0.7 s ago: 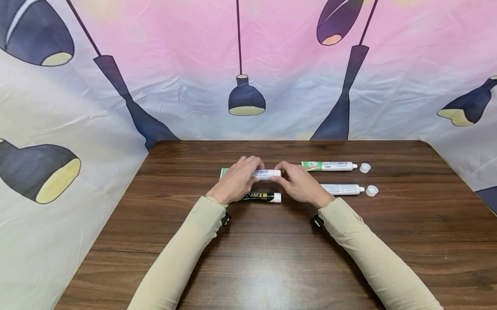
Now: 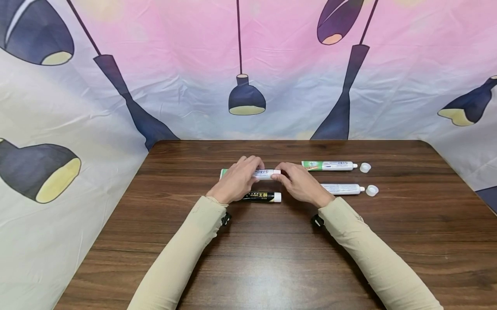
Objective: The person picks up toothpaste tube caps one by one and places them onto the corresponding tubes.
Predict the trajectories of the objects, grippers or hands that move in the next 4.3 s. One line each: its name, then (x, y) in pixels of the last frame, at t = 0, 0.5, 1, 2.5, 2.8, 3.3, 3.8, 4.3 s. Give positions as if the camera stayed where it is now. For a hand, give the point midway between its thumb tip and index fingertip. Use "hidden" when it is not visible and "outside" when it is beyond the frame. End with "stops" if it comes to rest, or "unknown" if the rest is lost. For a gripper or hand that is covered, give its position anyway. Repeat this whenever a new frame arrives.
left hand: (254, 175) (254, 172) (255, 171) (331, 162) (327, 165) (323, 169) stops
right hand: (267, 176) (267, 171) (286, 164) (360, 163) (360, 168) (360, 170) (350, 169) (349, 168)

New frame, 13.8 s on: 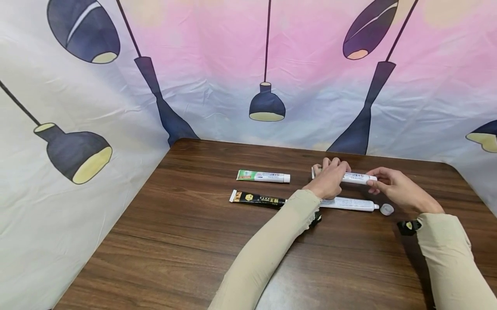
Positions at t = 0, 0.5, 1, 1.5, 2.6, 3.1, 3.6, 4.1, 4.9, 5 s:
green and white toothpaste tube: (342, 177) (342, 176) (342, 176) (341, 176) (340, 175) (341, 177) (340, 177) (336, 180) (332, 183) (332, 183)
white toothpaste cap: (374, 180) (373, 180) (373, 180) (371, 179) (372, 177) (372, 179) (370, 179) (364, 184) stops
left hand: (339, 179) (339, 178) (339, 178) (338, 177) (338, 177) (338, 179) (337, 179) (333, 182) (339, 187) (343, 194)
right hand: (362, 182) (362, 181) (362, 181) (360, 180) (361, 179) (362, 182) (362, 181) (365, 192) (371, 210) (371, 210)

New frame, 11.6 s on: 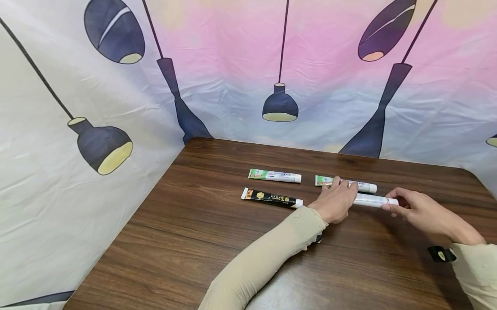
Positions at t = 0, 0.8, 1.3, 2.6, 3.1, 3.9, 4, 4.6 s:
right hand: (380, 206) (379, 206) (377, 204) (376, 206) (374, 205) (372, 200) stops

